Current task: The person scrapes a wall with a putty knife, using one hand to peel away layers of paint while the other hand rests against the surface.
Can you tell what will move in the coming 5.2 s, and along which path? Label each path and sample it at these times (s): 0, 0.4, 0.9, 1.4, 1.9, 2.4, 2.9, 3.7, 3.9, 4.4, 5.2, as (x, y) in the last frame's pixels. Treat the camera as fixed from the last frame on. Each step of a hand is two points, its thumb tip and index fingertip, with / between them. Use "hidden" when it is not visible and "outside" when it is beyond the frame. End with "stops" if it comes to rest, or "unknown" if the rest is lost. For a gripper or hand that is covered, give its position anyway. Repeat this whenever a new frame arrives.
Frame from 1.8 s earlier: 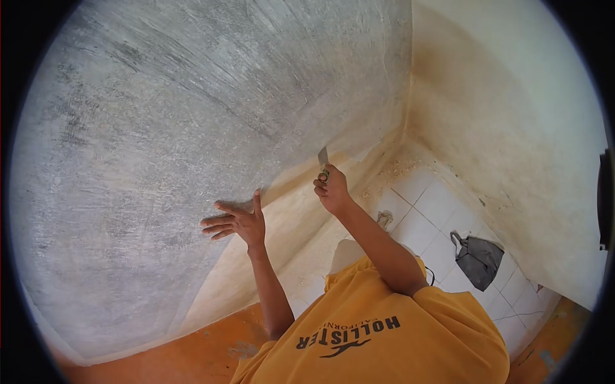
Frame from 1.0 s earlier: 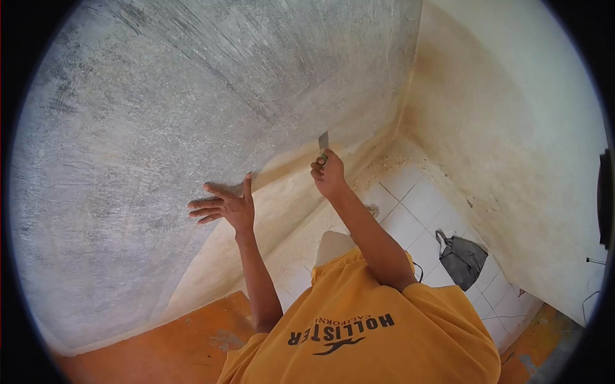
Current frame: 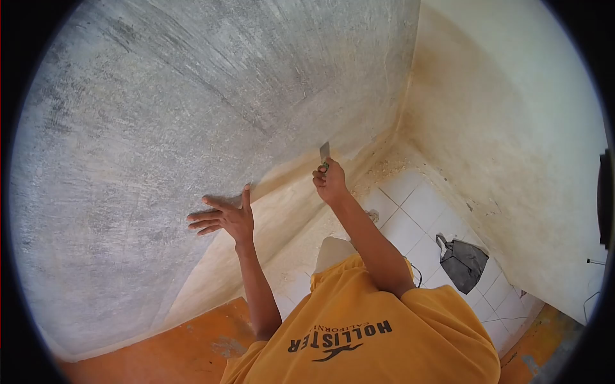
putty knife with green and black handle: (325, 159) (322, 159) (321, 159) (325, 158) (322, 161) (325, 159) (323, 158) (318, 159) (322, 158) (325, 159) (301, 167)
right hand: (325, 158)/(324, 163) (324, 159)/(323, 165) (322, 159)/(322, 163) (326, 156)/(326, 161) (324, 160)/(323, 166) (325, 159)/(325, 163) (323, 158)/(323, 163) (319, 159)/(318, 165) (323, 158)/(323, 163) (323, 159)/(322, 165) (301, 169)/(296, 176)

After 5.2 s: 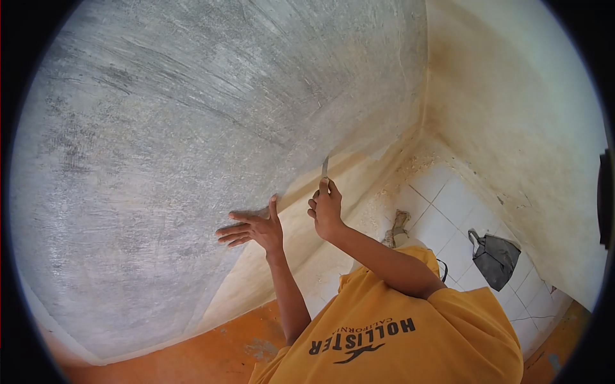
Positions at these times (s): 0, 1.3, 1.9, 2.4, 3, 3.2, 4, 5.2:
putty knife with green and black handle: (325, 176) (325, 177) (339, 171) (334, 174) (340, 169) (329, 173) (328, 177) (324, 178)
right hand: (324, 178)/(320, 185) (326, 175)/(321, 185) (336, 173)/(332, 181) (333, 176)/(329, 184) (339, 168)/(335, 176) (328, 177)/(324, 187) (328, 177)/(325, 186) (324, 180)/(321, 191)

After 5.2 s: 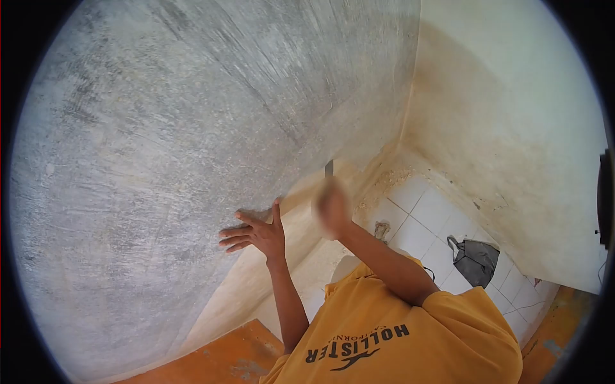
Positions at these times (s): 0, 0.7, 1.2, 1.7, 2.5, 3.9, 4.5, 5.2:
putty knife with green and black handle: (329, 179) (316, 191) (305, 199) (289, 209) (288, 212) (310, 191) (339, 190) (337, 164)
left hand: (279, 203)/(233, 213) (278, 207)/(239, 211) (278, 212)/(245, 211) (262, 231)/(238, 227) (265, 235)/(236, 236) (268, 235)/(236, 242) (265, 228)/(231, 245) (294, 225)/(262, 229)
right hand: (328, 181)/(326, 190) (321, 187)/(318, 198) (308, 198)/(305, 207) (290, 213)/(287, 222) (288, 213)/(285, 222) (314, 190)/(308, 210) (338, 197)/(331, 184) (348, 167)/(336, 165)

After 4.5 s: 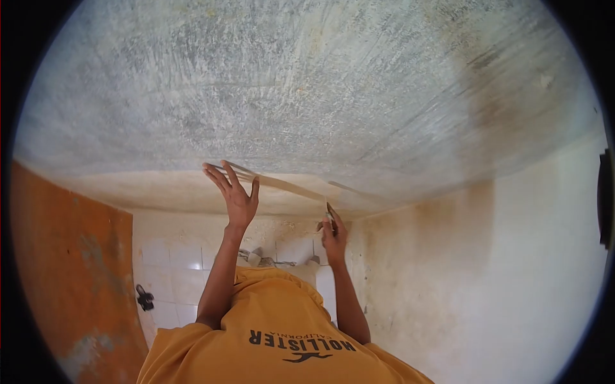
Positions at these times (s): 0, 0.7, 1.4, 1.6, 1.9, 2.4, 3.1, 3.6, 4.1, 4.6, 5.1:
putty knife with green and black handle: (331, 214) (347, 197) (336, 196) (332, 195) (341, 198) (336, 193) (343, 200) (344, 197) (337, 197) stops
left hand: (256, 177)/(222, 159) (276, 199)/(257, 177) (286, 190)/(261, 175) stops
right hand: (326, 218)/(329, 204) (351, 207)/(345, 196) (339, 203)/(334, 190) (337, 205)/(333, 195) (343, 205)/(339, 194) (341, 202)/(336, 191) (347, 208)/(344, 199) (349, 207)/(346, 200) (344, 207)/(341, 198) (342, 205)/(339, 197) (344, 208)/(339, 202)

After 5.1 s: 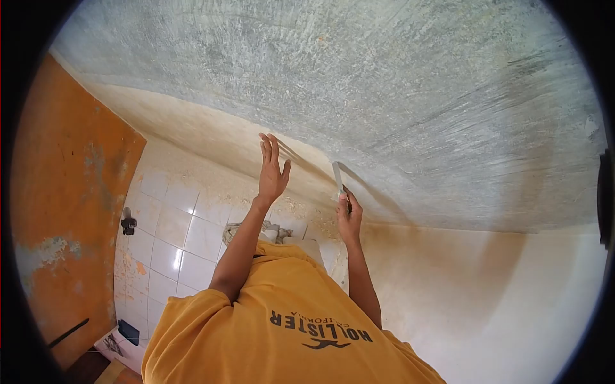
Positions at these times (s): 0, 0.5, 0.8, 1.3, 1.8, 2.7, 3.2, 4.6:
putty knife with green and black handle: (341, 185) (338, 185) (338, 184) (342, 186) (337, 179) (341, 187) (330, 172) (337, 180)
right hand: (342, 196)/(340, 190) (339, 193)/(337, 185) (339, 193)/(338, 185) (341, 193)/(341, 183) (337, 188)/(337, 180) (340, 194)/(340, 186) (333, 185)/(334, 176) (340, 191)/(340, 184)

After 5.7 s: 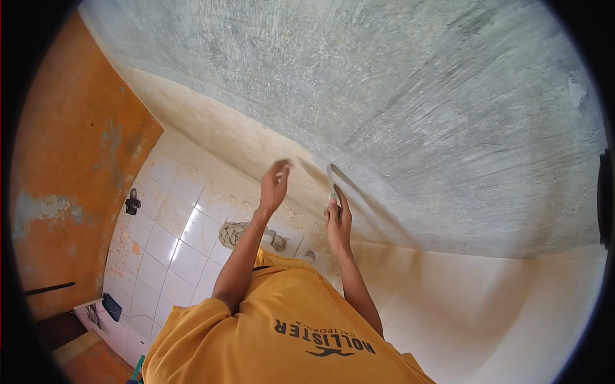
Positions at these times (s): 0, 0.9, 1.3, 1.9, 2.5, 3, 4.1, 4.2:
putty knife with green and black handle: (333, 189) (330, 185) (321, 179) (324, 179) (328, 182) (314, 173) (314, 178) (320, 182)
left hand: (289, 168)/(289, 160) (335, 197)/(324, 179) (328, 187)/(317, 172) (327, 188)/(317, 173) (332, 194)/(323, 177) (321, 182)/(315, 170) (319, 184)/(315, 173) (321, 186)/(316, 175)
right hand: (332, 199)/(333, 189) (368, 210)/(365, 198) (369, 207)/(363, 197) (358, 204)/(353, 195) (358, 203)/(353, 195) (352, 201)/(348, 192) (340, 203)/(337, 194) (338, 205)/(334, 196)

